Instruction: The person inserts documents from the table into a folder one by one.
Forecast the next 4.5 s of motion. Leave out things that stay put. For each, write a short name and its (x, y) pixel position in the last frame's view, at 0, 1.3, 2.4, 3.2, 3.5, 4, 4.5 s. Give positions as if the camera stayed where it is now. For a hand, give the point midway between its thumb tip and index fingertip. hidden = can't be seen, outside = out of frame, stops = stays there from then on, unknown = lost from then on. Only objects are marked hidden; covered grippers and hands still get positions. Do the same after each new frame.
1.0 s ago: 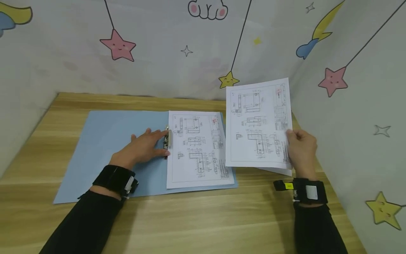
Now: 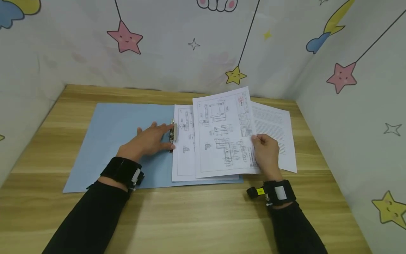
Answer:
technical drawing sheet with red stamp at top right: (225, 134) (210, 141) (204, 143) stops
right hand: (248, 137) (230, 140) (230, 142) (243, 140) (258, 142) (286, 148) (288, 148)

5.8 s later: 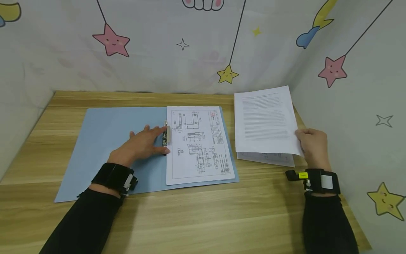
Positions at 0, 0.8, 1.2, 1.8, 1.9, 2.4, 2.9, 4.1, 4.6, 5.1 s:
printed text sheet: (266, 122) (214, 134) (201, 143) (196, 144) stops
technical drawing sheet with red stamp at bottom left: (266, 158) (266, 158) (266, 158) (266, 158) (266, 158) (266, 158) (266, 158) (262, 132) (269, 120) (239, 126)
right hand: (291, 130) (240, 140) (228, 145) (222, 148) (221, 148) (222, 148) (224, 143) (276, 147) (282, 134) (256, 141)

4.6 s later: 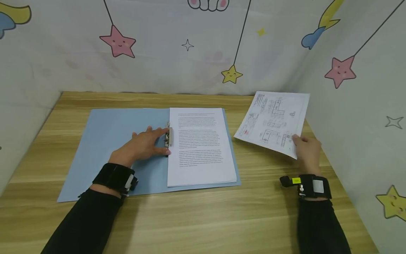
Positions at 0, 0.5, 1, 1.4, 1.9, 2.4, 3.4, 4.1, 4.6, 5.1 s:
technical drawing sheet with red stamp at bottom left: (274, 121) (244, 128) (217, 140) (211, 143) (206, 145) (202, 146) stops
right hand: (288, 136) (262, 142) (236, 148) (233, 148) (228, 150) (227, 149) (212, 147) (203, 152) stops

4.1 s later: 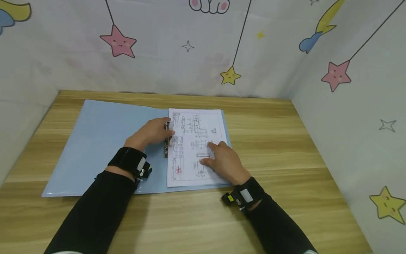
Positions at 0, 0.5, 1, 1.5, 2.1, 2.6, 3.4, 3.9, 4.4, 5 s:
light blue folder with metal clip: (149, 149) (149, 149) (149, 149) (149, 149) (149, 149) (149, 149) (149, 149) (172, 150) (167, 148) (164, 148)
left hand: (170, 125) (162, 130) (160, 140) (160, 146) (162, 146) (162, 147) (162, 148) (120, 152) (88, 138) (123, 133)
right hand: (202, 152) (202, 151) (202, 151) (201, 151) (201, 151) (202, 151) (203, 151) (219, 152) (238, 154) (223, 158)

